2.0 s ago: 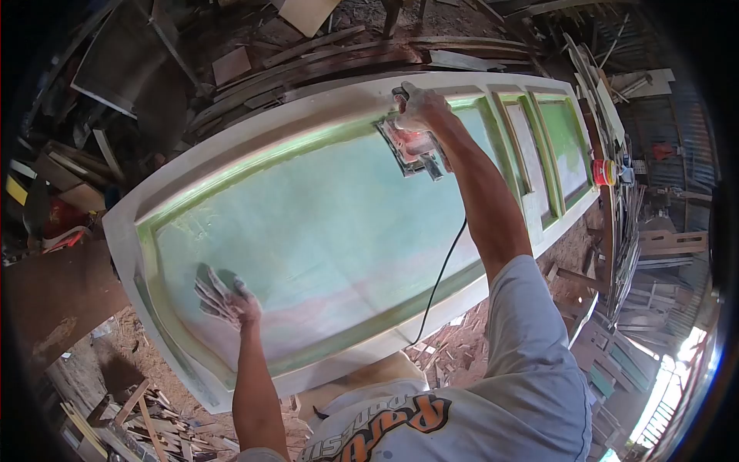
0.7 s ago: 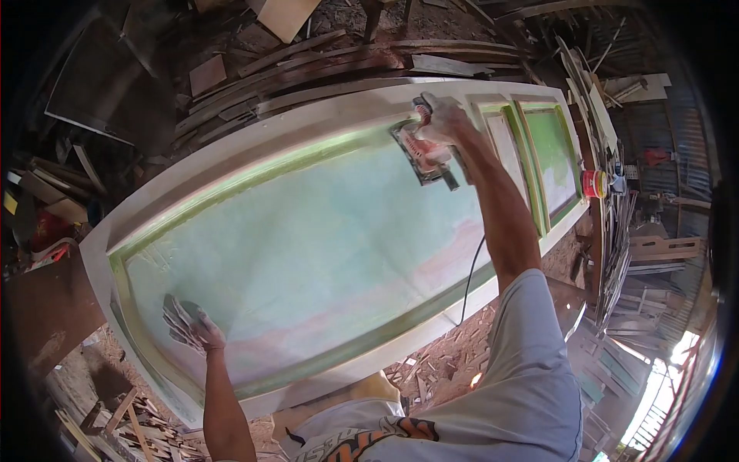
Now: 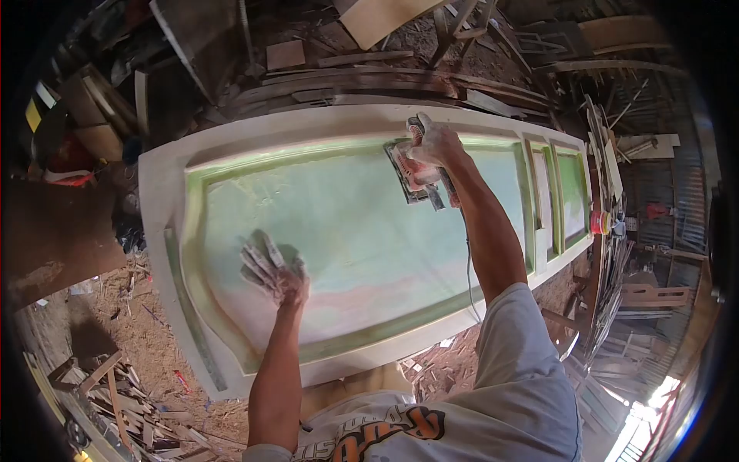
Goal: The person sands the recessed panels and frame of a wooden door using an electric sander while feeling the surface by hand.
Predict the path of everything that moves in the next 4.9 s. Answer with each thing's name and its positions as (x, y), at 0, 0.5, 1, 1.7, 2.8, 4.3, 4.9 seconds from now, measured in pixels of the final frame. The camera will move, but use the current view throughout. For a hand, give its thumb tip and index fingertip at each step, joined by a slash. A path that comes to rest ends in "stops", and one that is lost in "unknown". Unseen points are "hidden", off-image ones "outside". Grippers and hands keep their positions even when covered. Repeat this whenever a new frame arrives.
red and black electric sander: (417, 167) (361, 172) (380, 166) (370, 166) (347, 167) (280, 178) (298, 175)
left hand: (298, 258)/(264, 236) (272, 288)/(248, 260) (272, 288)/(247, 257) stops
right hand: (415, 148)/(425, 112) (358, 144)/(366, 110) (378, 142)/(391, 109) (361, 137)/(375, 111) (336, 144)/(350, 112) (269, 155)/(279, 127) (288, 153)/(298, 114)

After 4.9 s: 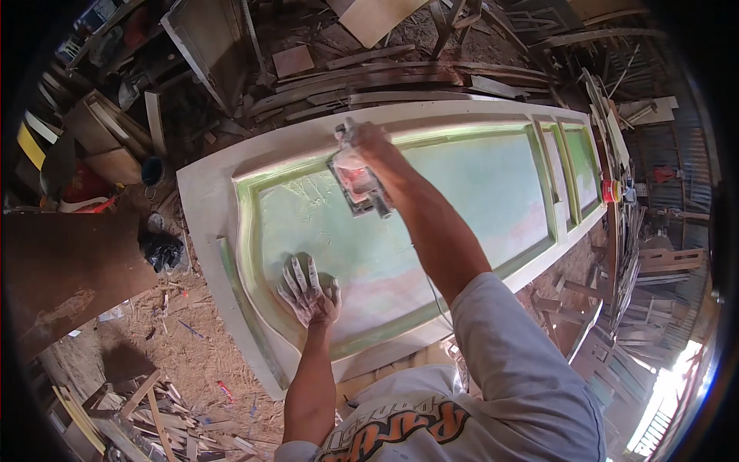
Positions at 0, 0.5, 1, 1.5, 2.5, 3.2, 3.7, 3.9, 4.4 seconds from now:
red and black electric sander: (357, 178) (353, 179) (426, 160) (465, 152) (377, 176) (382, 168) (453, 158) (463, 153) (457, 142)
left hand: (333, 284)/(308, 259) (332, 285)/(309, 259) (334, 283)/(308, 259) (334, 282)/(308, 259) (333, 281)/(308, 258) (397, 172)/(409, 170) (488, 163)/(489, 161) (472, 192)/(449, 162) (317, 236)/(300, 219)
right hand: (347, 159)/(347, 123) (341, 156)/(344, 143) (414, 137)/(419, 117) (461, 131)/(462, 114) (364, 156)/(375, 119) (366, 162)/(365, 143) (446, 144)/(439, 113) (467, 140)/(445, 115) (464, 142)/(434, 116)

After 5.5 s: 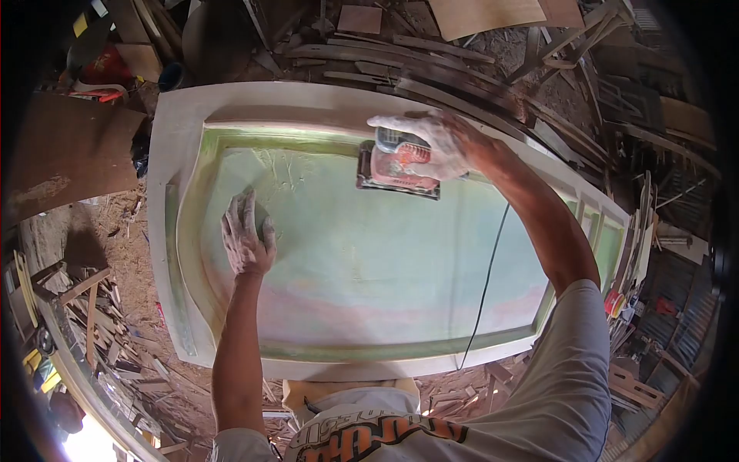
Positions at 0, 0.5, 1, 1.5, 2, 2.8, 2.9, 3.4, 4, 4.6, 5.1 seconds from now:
red and black electric sander: (400, 162) (483, 180) (518, 190) (452, 171) (323, 156) (276, 149) (300, 150) (433, 167) (525, 190) (439, 168) (296, 155)
left hand: (265, 222)/(250, 191) (268, 220)/(252, 191) (274, 217)/(257, 189) (268, 221)/(252, 193) (263, 222)/(244, 193) (254, 224)/(229, 196) (254, 225)/(231, 196) (257, 220)/(230, 195) (258, 220)/(232, 196) (266, 213)/(241, 191) (258, 222)/(234, 193)
right hand: (408, 164)/(375, 122) (497, 188)/(474, 147) (531, 199)/(512, 163) (466, 179)/(435, 137) (333, 149)/(297, 116) (278, 145)/(251, 109) (302, 148)/(270, 110) (439, 167)/(410, 123) (539, 195)/(520, 159) (451, 167)/(419, 128) (298, 152)/(265, 109)

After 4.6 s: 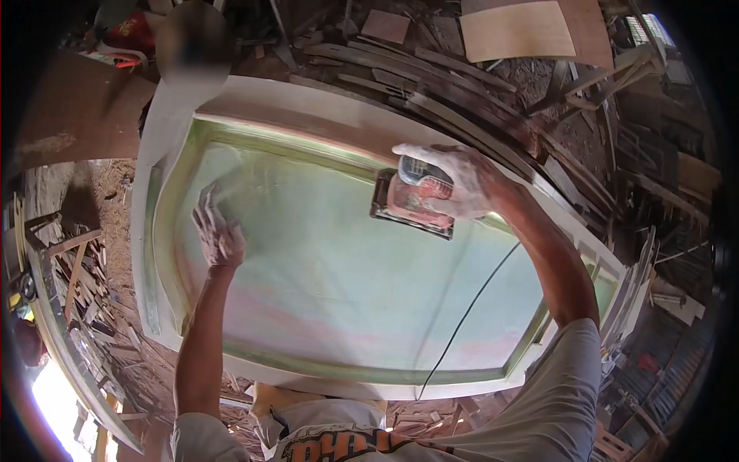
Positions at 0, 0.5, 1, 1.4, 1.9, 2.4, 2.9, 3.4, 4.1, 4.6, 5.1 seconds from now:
red and black electric sander: (415, 196) (264, 161) (327, 177) (292, 167) (353, 187) (310, 175) (274, 161) (454, 218) (484, 219) (476, 213) (375, 176)
left hand: (235, 213)/(214, 186) (226, 220)/(206, 188) (226, 217)/(206, 184) (227, 217)/(208, 185) (227, 218)/(208, 186) (227, 218)/(208, 187) (227, 220)/(207, 186) (220, 211)/(205, 185) (267, 159)/(270, 138) (266, 155)/(267, 135) (268, 154)/(262, 133)
right hand: (429, 197)/(399, 149) (266, 158)/(242, 109) (348, 172)/(310, 123) (301, 154)/(264, 112) (369, 178)/(333, 127) (321, 161)/(286, 116) (265, 154)/(243, 112) (465, 217)/(445, 168) (500, 223)/(481, 184) (490, 223)/(475, 184) (375, 181)/(359, 139)

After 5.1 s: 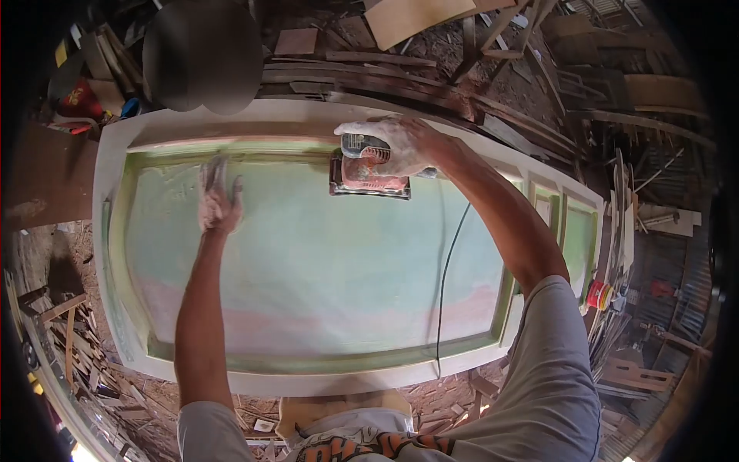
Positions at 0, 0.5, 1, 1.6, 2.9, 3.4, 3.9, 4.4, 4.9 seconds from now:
red and black electric sander: (371, 166) (225, 162) (153, 167) (344, 210) (232, 187) (405, 207) (497, 219) (364, 220) (459, 256)
left hand: (236, 179)/(225, 156) (156, 231)/(143, 213) (144, 238)/(128, 221) (200, 186)/(187, 158) (210, 193)/(194, 170) (212, 206)/(195, 177) (213, 203)/(197, 173) (276, 238)/(260, 204) (304, 272)/(292, 241)
right hand: (373, 172)/(343, 130) (229, 156)/(197, 129) (139, 163)/(122, 140) (345, 214)/(363, 165) (222, 204)/(249, 138) (402, 187)/(444, 160) (506, 203)/(529, 190) (349, 223)/(372, 181) (458, 245)/(483, 213)

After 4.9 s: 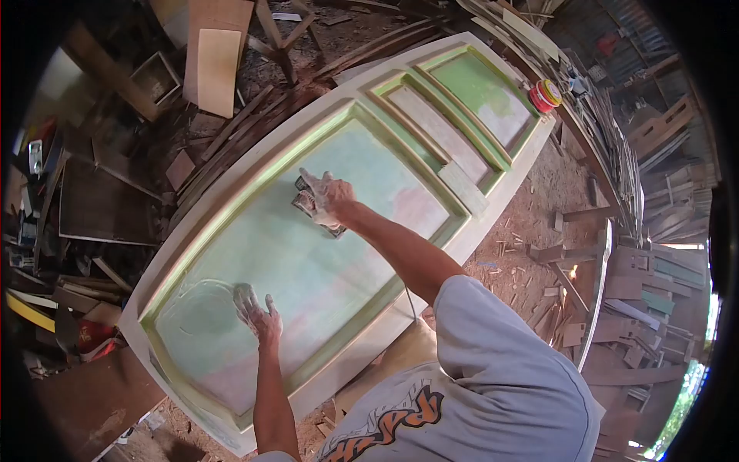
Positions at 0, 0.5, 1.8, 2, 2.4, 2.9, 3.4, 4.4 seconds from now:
red and black electric sander: (316, 204) (430, 181) (367, 120) (381, 132) (366, 120) (399, 148) (368, 124) (414, 160)
left hand: (268, 297)/(247, 286) (352, 201)/(333, 183) (358, 180)/(333, 165) unknown
right hand: (304, 201)/(304, 167) (429, 185)/(425, 157) (369, 113)/(364, 90) (386, 127)/(379, 101) (371, 114)/(365, 89) (407, 147)/(400, 117) (372, 117)/(367, 93) (422, 162)/(416, 130)

